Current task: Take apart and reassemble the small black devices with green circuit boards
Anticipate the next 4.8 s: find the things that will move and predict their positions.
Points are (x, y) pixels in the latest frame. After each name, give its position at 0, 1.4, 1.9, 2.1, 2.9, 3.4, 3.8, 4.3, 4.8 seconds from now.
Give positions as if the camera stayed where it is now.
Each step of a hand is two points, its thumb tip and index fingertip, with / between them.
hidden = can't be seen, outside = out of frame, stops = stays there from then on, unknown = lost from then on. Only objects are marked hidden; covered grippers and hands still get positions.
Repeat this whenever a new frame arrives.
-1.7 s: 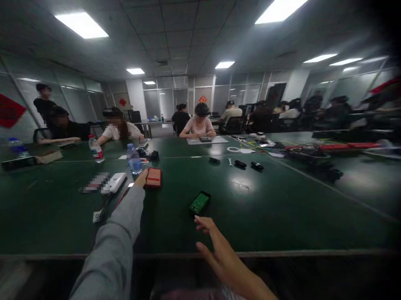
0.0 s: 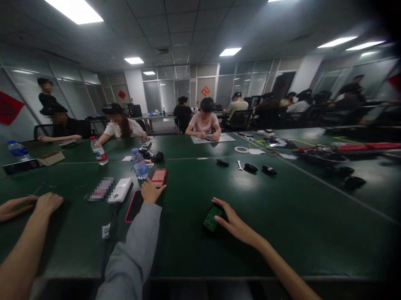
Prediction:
green circuit board: (212, 218) (220, 223) (220, 223) (220, 223) (205, 197) (203, 195) (204, 196) hidden hidden
black plastic device case: (213, 219) (223, 229) (223, 229) (223, 229) (205, 201) (203, 194) (202, 196) (207, 197) (206, 196)
left hand: (165, 185)/(147, 177) (333, 293)/(313, 274) (244, 211)/(235, 204) (220, 228)/(210, 200) (194, 189)/(191, 182) (201, 187)/(200, 185) (197, 184)/(196, 183) (203, 185)/(203, 182) (190, 181)/(200, 183)
right hand: (217, 217)/(214, 199) (215, 169)/(218, 161) (219, 174)/(219, 171) (219, 182)/(215, 180) (201, 198)/(202, 184) (199, 193)/(204, 180) (204, 186)/(203, 187) (205, 185)/(204, 183) (201, 191)/(203, 180)

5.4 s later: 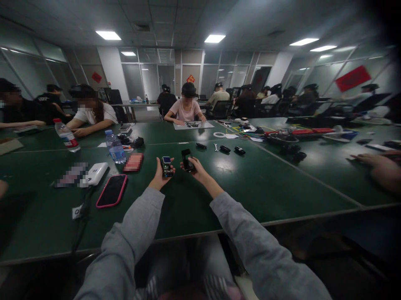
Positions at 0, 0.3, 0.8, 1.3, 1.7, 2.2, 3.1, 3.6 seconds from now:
green circuit board: (167, 167) (165, 168) (162, 164) (167, 165) (167, 166) (167, 167) (188, 156) (206, 150)
black plastic device case: (187, 160) (186, 162) (184, 159) (182, 163) (182, 165) (188, 167) (190, 168) (191, 168)
left hand: (159, 158)/(173, 159) (158, 158)/(172, 159) (156, 156)/(170, 159) (159, 157)/(171, 159) (159, 157)/(170, 159) (160, 157)/(170, 160) (173, 154)/(183, 151) (159, 161)/(161, 158)
right hand: (188, 158)/(189, 157) (187, 158)/(186, 160) (186, 158)/(187, 157) (184, 160)/(186, 159) (186, 163)/(185, 162) (195, 162)/(192, 160) (184, 158)/(190, 150) (202, 150)/(210, 142)

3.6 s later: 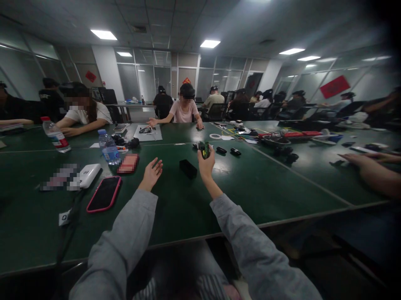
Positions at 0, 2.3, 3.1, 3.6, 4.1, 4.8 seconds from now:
green circuit board: (204, 150) (256, 162) (167, 168) (168, 168) (165, 169) (160, 170)
black plastic device case: (188, 169) (256, 165) (164, 167) (166, 169) (169, 169) (176, 160)
left hand: (155, 162)/(157, 158) (160, 163)/(163, 162) (165, 162)/(162, 162) (164, 160)/(166, 159) (160, 158)/(171, 163) (151, 160)/(162, 162)
right hand: (200, 150)/(208, 143) (251, 166)/(260, 162) (165, 175)/(167, 161) (171, 163)/(168, 167) (166, 170)/(172, 164) (176, 161)/(178, 156)

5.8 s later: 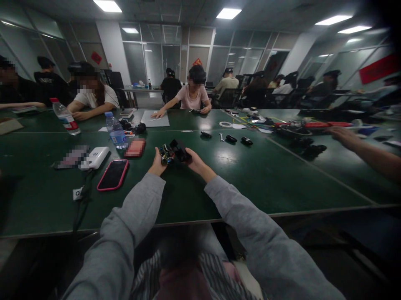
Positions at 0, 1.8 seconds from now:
green circuit board: (167, 154) (177, 145)
left hand: (157, 147)/(169, 147) (165, 135)/(178, 135)
right hand: (184, 147)/(183, 149) (172, 157)/(177, 139)

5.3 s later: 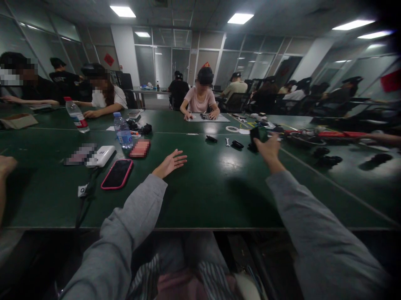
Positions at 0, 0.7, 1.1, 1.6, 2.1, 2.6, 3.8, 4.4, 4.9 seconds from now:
green circuit board: (261, 133) (181, 157) (181, 157) (181, 159) hidden hidden (171, 156) (171, 155) (168, 151)
black plastic device case: (258, 137) (181, 157) (181, 157) (184, 157) (185, 158) (181, 159) (186, 160) (189, 164) (189, 162)
left hand: (177, 150)/(183, 152) (179, 151)/(179, 152) (177, 148)/(182, 150) (179, 149)/(186, 150) (178, 146)/(187, 149) (171, 149)/(184, 153) (162, 145)/(176, 147) (162, 143)/(175, 146) (156, 143)/(167, 146)
right hand: (253, 140)/(268, 134) (182, 159)/(186, 153) (188, 154)/(186, 159) (186, 155)/(184, 157) (185, 155)/(188, 151) (179, 161)/(182, 154) (190, 156)/(190, 157) (194, 159)/(194, 162) (188, 154)/(186, 147)

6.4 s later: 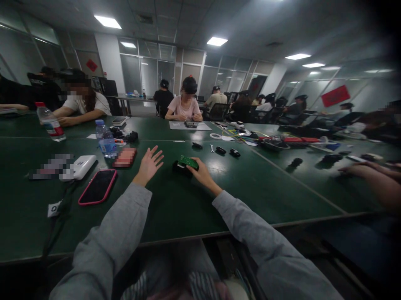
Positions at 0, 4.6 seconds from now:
green circuit board: (189, 163) (264, 156)
black plastic device case: (181, 168) (263, 160)
left hand: (150, 149)/(157, 147) (166, 155)/(172, 157)
right hand: (188, 166)/(189, 160) (259, 160)/(267, 159)

